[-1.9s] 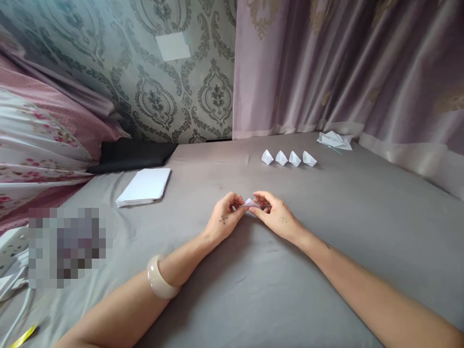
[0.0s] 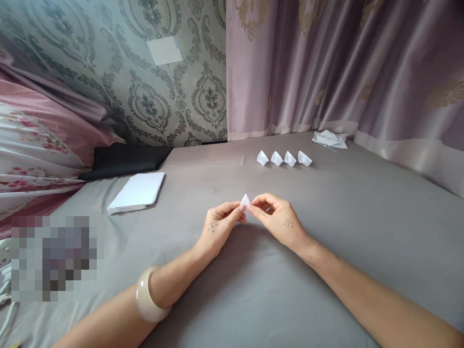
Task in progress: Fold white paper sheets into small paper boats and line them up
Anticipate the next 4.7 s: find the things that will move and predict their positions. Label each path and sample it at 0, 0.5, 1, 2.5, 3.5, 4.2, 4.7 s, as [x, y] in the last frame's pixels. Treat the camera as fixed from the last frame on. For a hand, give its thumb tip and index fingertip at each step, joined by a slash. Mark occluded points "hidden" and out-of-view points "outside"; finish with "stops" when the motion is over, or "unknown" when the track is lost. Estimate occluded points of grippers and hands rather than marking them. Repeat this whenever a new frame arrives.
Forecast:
small folded white paper boat: [246, 204] [246, 206] [247, 206] [249, 213] [246, 217] [240, 212] [246, 214]
left hand: [247, 208]/[249, 205] [247, 209]/[251, 210] [246, 212]/[251, 210] [249, 211]/[248, 216] [248, 206]/[248, 213] [244, 208]/[237, 214] [242, 214]/[244, 206]
right hand: [249, 206]/[252, 209] [249, 208]/[251, 213] [248, 211]/[249, 212] [251, 214]/[251, 218] [245, 212]/[246, 218] [246, 219]/[239, 218] [252, 210]/[248, 214]

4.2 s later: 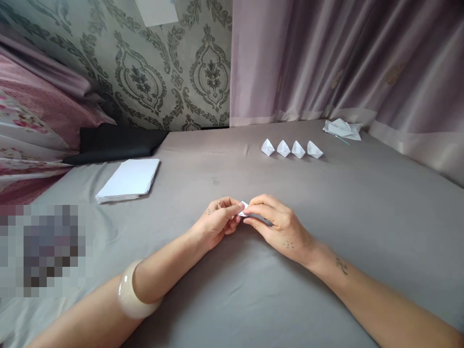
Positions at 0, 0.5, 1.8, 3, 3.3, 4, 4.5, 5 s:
small folded white paper boat: [244, 209] [249, 210] [248, 209] [250, 213] stops
left hand: [248, 204]/[240, 210] [245, 211]/[247, 201] [252, 211]/[255, 208] [238, 218]/[246, 215] [247, 219]/[244, 217] [252, 213]/[247, 219] [243, 212]/[252, 210] [245, 213]/[249, 217]
right hand: [250, 218]/[242, 216] [257, 207]/[252, 211] [259, 207]/[252, 209] [265, 219]/[257, 217] [264, 218]/[259, 220] [262, 219]/[257, 220] stops

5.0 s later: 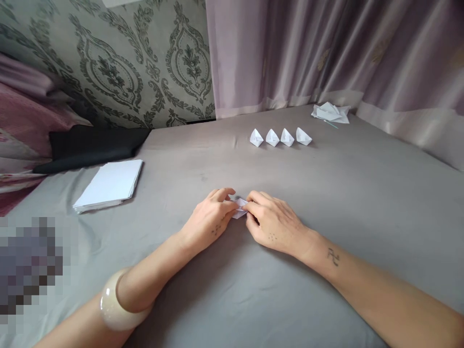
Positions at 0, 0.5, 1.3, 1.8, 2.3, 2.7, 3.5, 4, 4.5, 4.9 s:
small folded white paper boat: [240, 208] [240, 208] [238, 211] [238, 214] [231, 202] [230, 201] [229, 202] [233, 207] [232, 206] [230, 205]
left hand: [234, 208]/[239, 212] [235, 210]/[241, 208] [234, 212]/[236, 212] [234, 209]/[240, 211] [232, 202]/[231, 209] [229, 201]/[233, 208] [224, 199]/[231, 194] [227, 210]/[232, 209] [226, 203]/[225, 213] [223, 205]/[226, 210]
right hand: [253, 213]/[247, 216] [244, 202]/[238, 198] [247, 207]/[239, 205] [245, 205]/[240, 194] [236, 210]/[237, 211] [233, 203]/[237, 206] [244, 207]/[237, 210] [242, 205]/[239, 211] [249, 205]/[245, 210] [246, 203]/[239, 204]

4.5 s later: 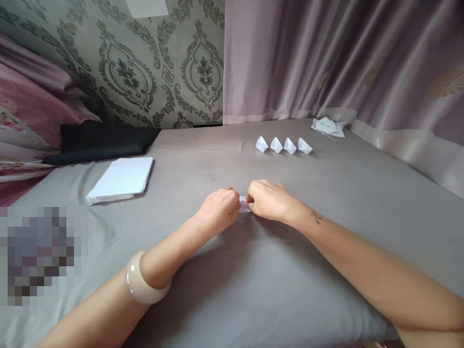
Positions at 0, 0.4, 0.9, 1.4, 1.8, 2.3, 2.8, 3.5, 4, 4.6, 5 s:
small folded white paper boat: [244, 204] [242, 202] [242, 203] [241, 201] [239, 201] [247, 156] [248, 144] stops
left hand: [235, 202]/[233, 212] [232, 203]/[234, 209] [233, 203]/[233, 211] [234, 200]/[240, 189] [233, 193]/[237, 194] [230, 185]/[230, 183] [229, 186]/[230, 185] [228, 186]/[230, 185] [162, 173]/[166, 172] [139, 184]/[126, 184] [132, 184]/[125, 176]
right hand: [257, 204]/[253, 209] [254, 202]/[247, 203] [250, 205]/[248, 203] [254, 208]/[250, 211] [250, 211]/[245, 214] [253, 166]/[249, 168] [251, 150]/[249, 152] [244, 202]/[240, 199] stops

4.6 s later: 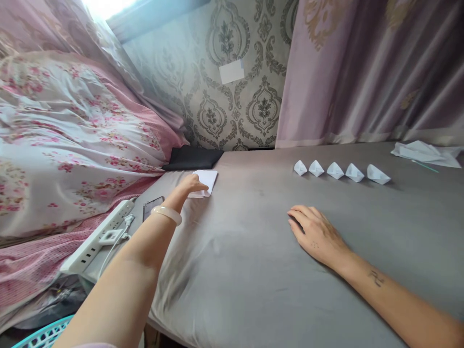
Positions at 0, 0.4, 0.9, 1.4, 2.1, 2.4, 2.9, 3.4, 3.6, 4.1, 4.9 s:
white paper sheet: hidden hidden hidden hidden hidden [205, 182] [234, 167] [281, 209] [283, 212] [291, 212] [291, 216]
right hand: [293, 221]/[288, 217] [293, 220]/[288, 216] [294, 221]/[288, 217] [295, 221]/[287, 217] [294, 220]/[287, 216] [294, 221]/[287, 216] [297, 217]/[292, 201] [302, 220]/[295, 209] [304, 226]/[292, 223] [318, 228]/[297, 215] [318, 233]/[300, 233]

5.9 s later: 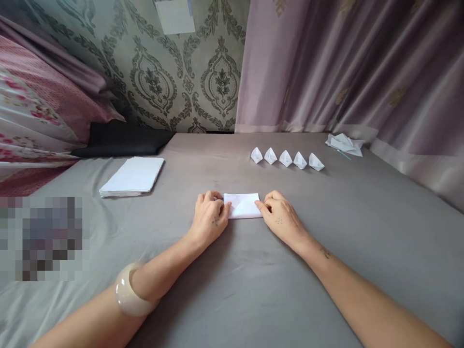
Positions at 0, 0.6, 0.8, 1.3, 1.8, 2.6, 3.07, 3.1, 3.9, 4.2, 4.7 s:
left hand: [230, 203]/[224, 218] [231, 204]/[223, 217] [231, 204]/[223, 214] [245, 218]/[240, 220] [237, 216]/[239, 218] [237, 216]/[246, 210] [240, 212]/[238, 223] [240, 210]/[238, 221] [238, 202]/[234, 213] stops
right hand: [258, 202]/[268, 217] [258, 203]/[267, 216] [258, 205]/[267, 216] [257, 207]/[260, 210] [259, 216]/[257, 223] [263, 214]/[253, 216] [259, 211]/[254, 214] [259, 209]/[255, 215] [256, 203]/[262, 213] stops

